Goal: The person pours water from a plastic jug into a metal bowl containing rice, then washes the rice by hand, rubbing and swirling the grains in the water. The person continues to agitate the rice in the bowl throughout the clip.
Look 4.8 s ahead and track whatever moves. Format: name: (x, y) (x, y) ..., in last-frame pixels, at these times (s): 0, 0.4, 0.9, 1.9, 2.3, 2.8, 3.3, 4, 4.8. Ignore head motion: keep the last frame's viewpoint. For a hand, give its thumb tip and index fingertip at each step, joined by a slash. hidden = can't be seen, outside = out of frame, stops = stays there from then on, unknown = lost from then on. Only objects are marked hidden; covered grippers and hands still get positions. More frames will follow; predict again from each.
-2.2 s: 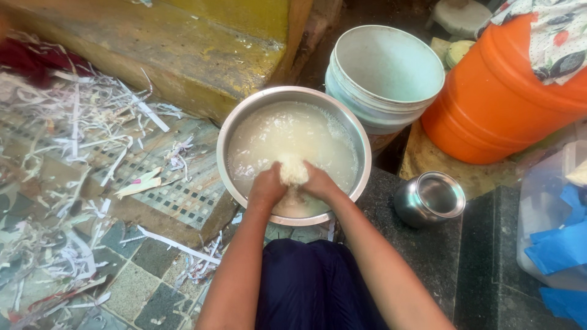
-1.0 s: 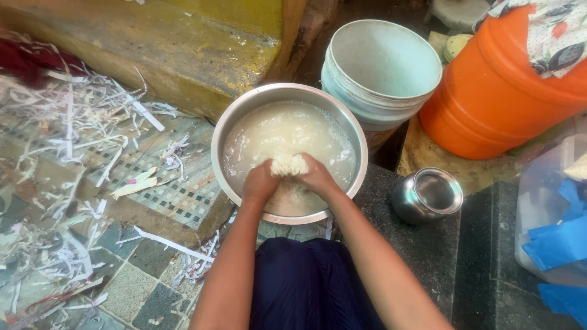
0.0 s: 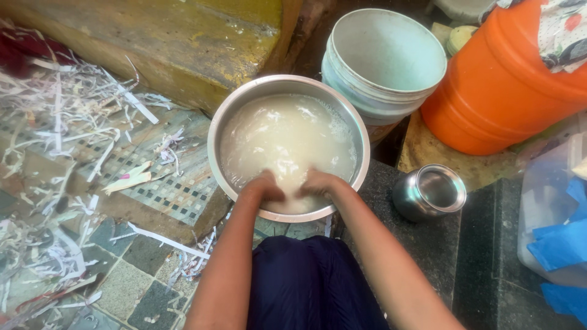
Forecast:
wet white rice: (290, 178) (294, 157) (278, 130) (293, 139) (290, 138) (290, 138) (294, 142) (313, 153) (288, 150)
left hand: (281, 199)/(268, 180) (284, 172)/(262, 154) (280, 163)/(263, 152) (291, 148)/(275, 128) (299, 155)/(299, 150) (299, 158)/(297, 152) (293, 143)/(289, 137) (284, 122)/(285, 119) (289, 172)/(276, 152)
right hand: (296, 195)/(306, 178) (312, 154)/(316, 140) (273, 124)/(275, 116) (338, 116)/(287, 123) (331, 120)/(288, 125) (323, 126)/(286, 131) (327, 126)/(289, 128) (330, 135)/(307, 136) (294, 162)/(303, 144)

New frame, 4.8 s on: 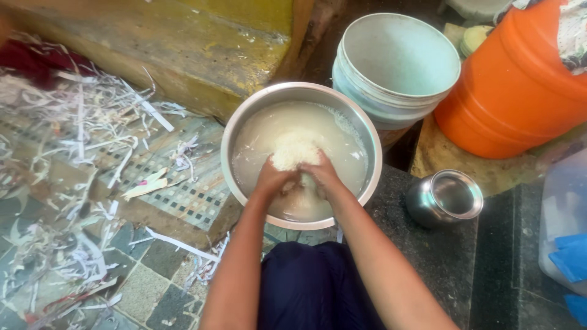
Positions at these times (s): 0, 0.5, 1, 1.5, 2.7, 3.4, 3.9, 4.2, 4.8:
wet white rice: (295, 154) (292, 153) (293, 171) (292, 156) (294, 156) (293, 162) (303, 157) (299, 164) (299, 164)
left hand: (297, 176)/(283, 156) (284, 171)/(254, 148) (287, 198)/(276, 183) (286, 181)/(263, 159) (281, 170)/(254, 155) (285, 175)/(277, 157) (290, 181)/(257, 153) (280, 189)/(272, 182) (291, 176)/(283, 158)
right hand: (301, 166)/(310, 148) (308, 152)/(340, 139) (301, 189)/(313, 166) (306, 168)/(328, 151) (311, 161)/(331, 149) (302, 177)/(304, 163) (314, 179)/(338, 150) (315, 188)/(330, 156) (311, 180)/(312, 154)

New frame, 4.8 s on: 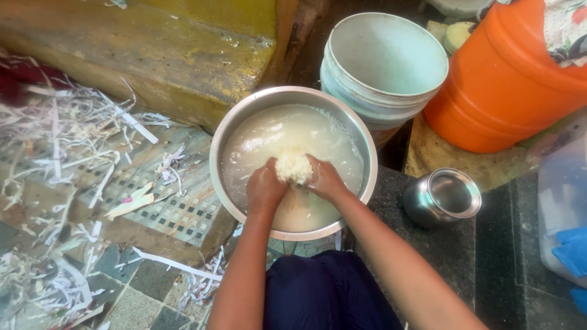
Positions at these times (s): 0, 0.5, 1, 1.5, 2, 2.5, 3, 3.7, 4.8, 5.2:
wet white rice: (293, 168) (292, 164) (293, 167) (288, 158) (292, 187) (289, 162) (289, 173) (289, 161) (290, 171) (288, 159)
left hand: (286, 180)/(277, 162) (288, 194)/(257, 171) (292, 181)/(275, 160) (277, 184)/(242, 163) (278, 200)/(273, 176) (272, 186)/(241, 170) (277, 192)/(269, 180) (271, 182)/(237, 161) (283, 188)/(275, 173) (273, 179)/(253, 158)
right hand: (306, 183)/(306, 157) (302, 181)/(322, 158) (307, 181)/(307, 152) (308, 176)/(321, 163) (307, 203)/(303, 178) (309, 175)/(334, 146) (310, 189)/(306, 170) (314, 167)/(335, 143) (300, 185)/(299, 159) (312, 161)/(323, 149)

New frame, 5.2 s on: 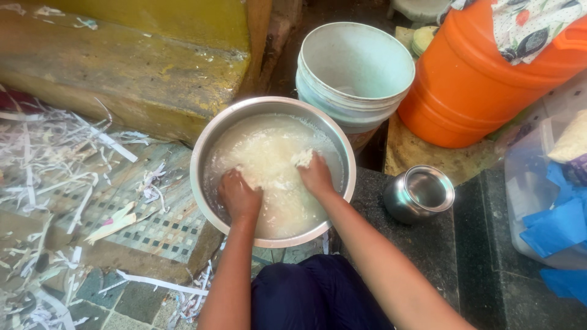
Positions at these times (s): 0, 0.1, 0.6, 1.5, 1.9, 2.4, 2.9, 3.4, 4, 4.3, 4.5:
wet white rice: (273, 168) (272, 169) (278, 182) (278, 185) (276, 178) (267, 173) (271, 172) (272, 180) (270, 163) (268, 166) (272, 176)
left hand: (260, 188)/(239, 169) (261, 197)/(235, 177) (266, 203)/(257, 180) (260, 210)/(246, 196) (272, 192)/(263, 174) (261, 190)/(236, 175) (264, 195)/(231, 173) (267, 198)/(251, 183) (264, 169)/(251, 171) (268, 189)/(227, 168) (270, 198)/(239, 172)
right hand: (297, 168)/(307, 155) (296, 176)/(313, 157) (298, 197)/(294, 181) (300, 200)/(301, 189) (286, 189)/(283, 174) (290, 174)/(301, 157) (292, 180)/(310, 158) (299, 191)/(293, 171) (292, 161)/(296, 158) (291, 176)/(309, 149) (292, 189)/(299, 163)

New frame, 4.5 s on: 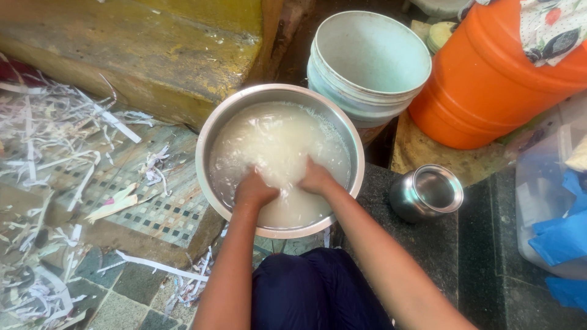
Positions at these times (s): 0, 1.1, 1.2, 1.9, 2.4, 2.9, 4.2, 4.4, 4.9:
wet white rice: (281, 169) (277, 166) (277, 166) (277, 166) (277, 166) (277, 166) (277, 166) (281, 180) (287, 183)
left hand: (274, 191)/(245, 162) (268, 173)/(230, 145) (265, 171)/(226, 145) (247, 156)/(245, 165) (159, 134)/(162, 143) (107, 193)/(112, 201) (269, 171)/(252, 159) (287, 212)/(255, 180) (283, 200)/(267, 176)
right hand: (297, 183)/(305, 157) (311, 160)/(308, 151) (313, 158)/(310, 151) (314, 160)/(311, 150) (290, 154)/(294, 136) (298, 156)/(305, 138) (296, 173)/(315, 157) (293, 186)/(310, 178) (299, 189)/(290, 166)

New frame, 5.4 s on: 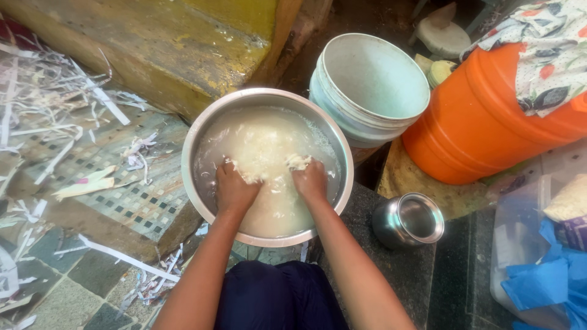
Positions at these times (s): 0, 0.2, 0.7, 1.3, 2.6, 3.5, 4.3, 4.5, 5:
wet white rice: (268, 167) (268, 176) (271, 173) (272, 176) (271, 182) (274, 177) (273, 164) (272, 175) (273, 166)
left hand: (261, 182)/(228, 160) (269, 202)/(246, 183) (269, 189)/(256, 165) (254, 211)/(240, 184) (260, 203)/(249, 172) (259, 203)/(250, 196) (257, 191)/(226, 171) (254, 199)/(239, 181) (266, 170)/(233, 141)
right hand: (293, 169)/(307, 160) (284, 184)/(304, 174) (283, 188)/(281, 164) (295, 197)/(299, 194) (285, 204)/(291, 172) (290, 196)/(295, 178) (291, 179)/(316, 159) (294, 193)/(300, 186) (288, 161)/(294, 152)

